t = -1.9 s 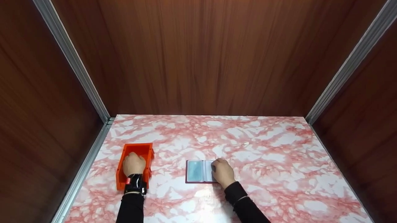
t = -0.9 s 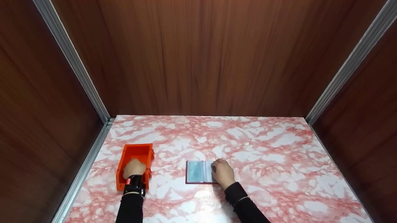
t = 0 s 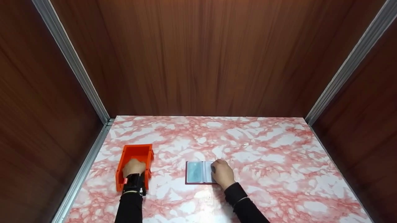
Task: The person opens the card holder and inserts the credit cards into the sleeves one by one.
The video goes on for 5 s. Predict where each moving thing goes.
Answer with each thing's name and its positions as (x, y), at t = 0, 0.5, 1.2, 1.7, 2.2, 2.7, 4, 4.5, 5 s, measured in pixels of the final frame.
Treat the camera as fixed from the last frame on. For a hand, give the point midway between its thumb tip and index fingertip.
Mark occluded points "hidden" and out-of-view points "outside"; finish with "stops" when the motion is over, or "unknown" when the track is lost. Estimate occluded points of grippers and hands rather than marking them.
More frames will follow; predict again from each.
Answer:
teal credit card: hidden hidden hidden (143, 171) (139, 162) (141, 153) (185, 165) (199, 170) (201, 170)
left hand: (144, 163) (145, 164) (144, 165) (145, 165) (137, 155) (139, 143) (184, 154) (197, 160) (199, 161)
right hand: (216, 168) (215, 167) (215, 167) (215, 167) (215, 167) (216, 167) (209, 160) stops

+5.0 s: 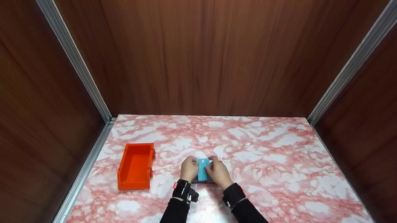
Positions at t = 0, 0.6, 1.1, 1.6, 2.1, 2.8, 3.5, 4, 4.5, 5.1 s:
red card holder: (204, 181) (204, 181) (203, 174) stops
left hand: (201, 160) (196, 159) (191, 166) stops

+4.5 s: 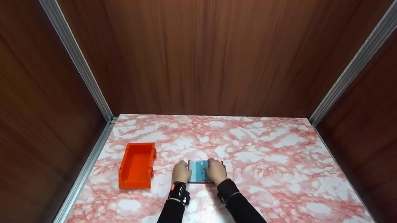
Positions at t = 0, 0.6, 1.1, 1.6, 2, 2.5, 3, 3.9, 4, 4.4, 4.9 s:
right hand: (210, 163) (206, 164) (206, 165) (213, 160) (220, 158) (225, 160) (230, 164) (233, 166) stops

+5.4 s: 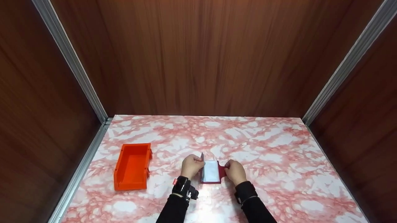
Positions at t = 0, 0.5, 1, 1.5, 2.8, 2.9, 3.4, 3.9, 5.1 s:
left hand: (205, 161) (213, 167) stops
right hand: (229, 166) (229, 166) (229, 166) (228, 166) (220, 165) (220, 165) (220, 166) (219, 165) (219, 171)

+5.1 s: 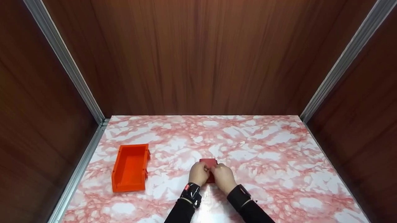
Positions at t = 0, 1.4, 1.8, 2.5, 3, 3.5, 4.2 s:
right hand: (218, 170) (216, 172) (217, 170) (217, 168) (218, 165) (222, 163) unknown

